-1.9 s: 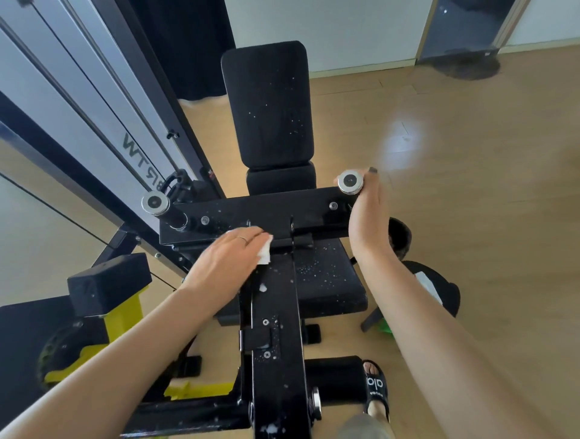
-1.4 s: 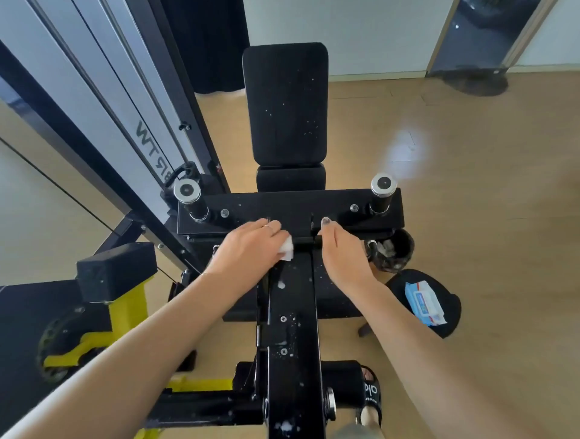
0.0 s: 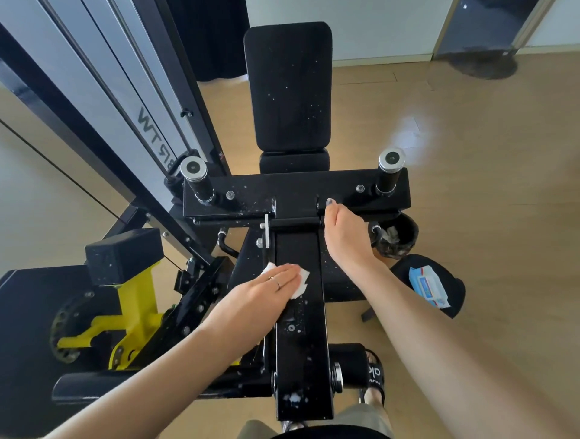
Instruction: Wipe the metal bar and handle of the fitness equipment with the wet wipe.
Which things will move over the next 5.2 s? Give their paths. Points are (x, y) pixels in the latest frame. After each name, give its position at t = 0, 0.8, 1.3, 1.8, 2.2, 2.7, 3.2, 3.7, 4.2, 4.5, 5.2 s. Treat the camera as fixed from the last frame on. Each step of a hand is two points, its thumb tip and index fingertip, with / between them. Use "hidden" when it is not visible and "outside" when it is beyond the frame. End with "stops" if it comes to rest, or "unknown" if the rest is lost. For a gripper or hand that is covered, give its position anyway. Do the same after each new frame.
white wet wipe: (292, 279) (289, 300) (271, 327) (298, 371) (299, 384) (285, 410) (290, 362) (283, 331) (293, 331) (299, 310) (246, 249)
left hand: (263, 299)/(291, 273) (271, 338)/(304, 318) (264, 359)/(293, 339) (301, 410)/(324, 377) (291, 411)/(309, 384) (291, 434)/(316, 417) (274, 379)/(288, 365) (265, 322)/(269, 327) (271, 320)/(276, 327) (297, 289)/(296, 292) (232, 230)/(228, 237)
right hand: (332, 198)/(328, 225) (334, 199)/(328, 224) (334, 199)/(329, 225) (330, 251)/(336, 234) (324, 285)/(322, 268) (320, 293)/(327, 270) (322, 281)/(322, 267) (322, 276)/(321, 267) (317, 273)/(320, 265) (313, 265)/(311, 270) (342, 223)/(346, 217)

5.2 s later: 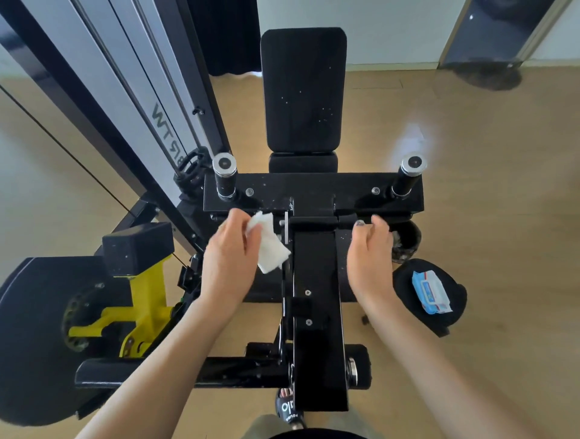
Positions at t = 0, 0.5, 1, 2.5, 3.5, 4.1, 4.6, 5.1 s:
white wet wipe: (268, 243) (282, 220) (285, 190) (291, 208) (203, 218) (270, 217) (222, 218) (216, 212)
left hand: (256, 224)/(252, 231) (280, 227)/(283, 230) (273, 202)/(276, 195) (275, 197)/(280, 210) (194, 215)/(192, 214) (268, 219)/(269, 215) (215, 216)/(219, 219) (205, 212)/(210, 214)
right hand: (360, 222)/(363, 217) (318, 199)/(321, 218) (320, 199)/(321, 218) (319, 201)/(323, 215) stops

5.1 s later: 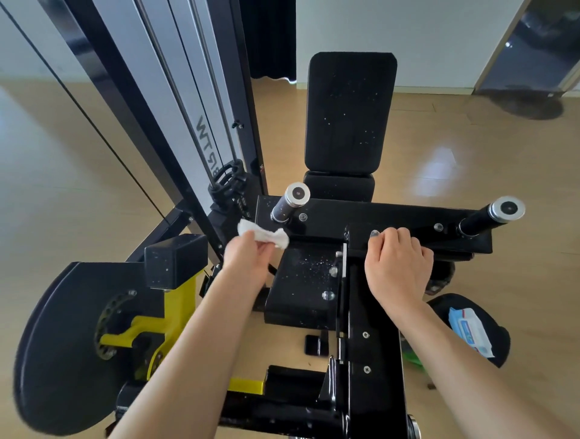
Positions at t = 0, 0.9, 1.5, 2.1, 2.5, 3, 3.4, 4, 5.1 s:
white wet wipe: (264, 234) (276, 203) (277, 196) (268, 200) (285, 197) (296, 206) (298, 206) (287, 211) (256, 179)
left hand: (255, 234)/(256, 235) (270, 204)/(284, 211) (267, 202)/(269, 187) (264, 217)/(271, 209) (283, 196)/(283, 185) (322, 204)/(305, 208) (317, 198)/(307, 204) (305, 211)/(291, 212) (259, 183)/(264, 178)
right hand: (381, 234)/(382, 249) (308, 156)/(290, 170) (301, 149)/(279, 166) (316, 156)/(294, 190) (329, 164)/(300, 194) (347, 198)/(342, 221) (345, 208)/(342, 224) stops

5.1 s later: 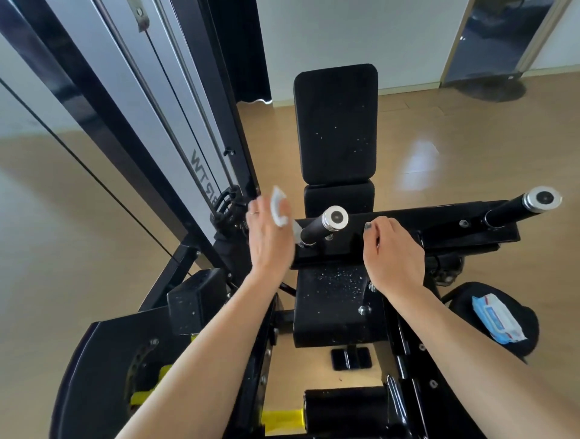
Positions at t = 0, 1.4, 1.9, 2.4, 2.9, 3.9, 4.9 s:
white wet wipe: (278, 207) (311, 265) (354, 240) (348, 248) (335, 265) (277, 216) (283, 259)
left hand: (282, 210)/(286, 205) (321, 293)/(303, 250) (359, 265)/(340, 222) (345, 268)/(332, 225) (325, 287)/(325, 242) (276, 217)/(294, 229) (279, 250)/(292, 252)

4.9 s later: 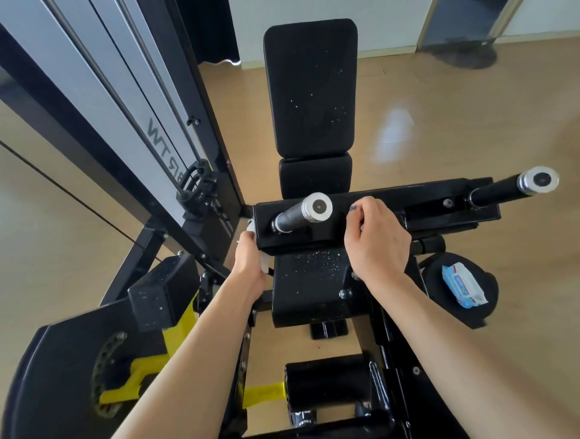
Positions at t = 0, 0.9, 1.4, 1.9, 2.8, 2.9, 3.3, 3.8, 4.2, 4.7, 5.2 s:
white wet wipe: (258, 246) (378, 414) (383, 401) (365, 437) outside outside (333, 427) outside outside outside outside
left hand: (253, 236)/(268, 239) outside/(369, 413) outside/(382, 406) outside/(347, 400) (371, 433)/(373, 402) (370, 424)/(371, 397) (327, 433)/(326, 423) (353, 432)/(361, 423) outside outside/(221, 437) outside/(237, 429)
right hand: (360, 208)/(356, 215) (409, 380)/(399, 347) (412, 378)/(404, 341) (408, 375)/(403, 340) (406, 375)/(403, 340) (409, 376)/(403, 339) (407, 376)/(403, 338) (405, 377)/(404, 339) (403, 377)/(408, 340) (316, 408)/outside (319, 406)/outside

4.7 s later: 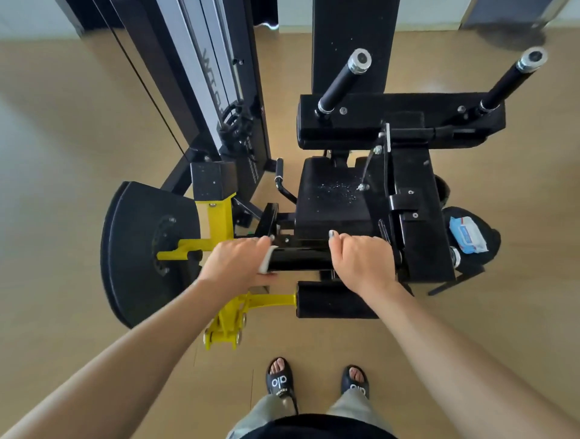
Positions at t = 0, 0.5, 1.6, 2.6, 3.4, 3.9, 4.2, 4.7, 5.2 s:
white wet wipe: (267, 259) (275, 258) (245, 262) (254, 281) (267, 293) (268, 277) (262, 277) (260, 278) (218, 240)
left hand: (279, 269)/(263, 248) (291, 273)/(273, 249) (312, 269)/(293, 249) (235, 270)/(250, 270) (248, 281)/(257, 276) (260, 277)/(270, 275) (250, 278)/(264, 281) (249, 279)/(255, 275) (204, 231)/(210, 246)
right hand: (337, 229)/(347, 261) (339, 229)/(345, 262) (339, 231)/(347, 261) (268, 230)/(279, 250) (272, 229)/(278, 248) (271, 230)/(282, 253) (271, 231)/(284, 255) (271, 232)/(285, 253) (273, 210)/(270, 222)

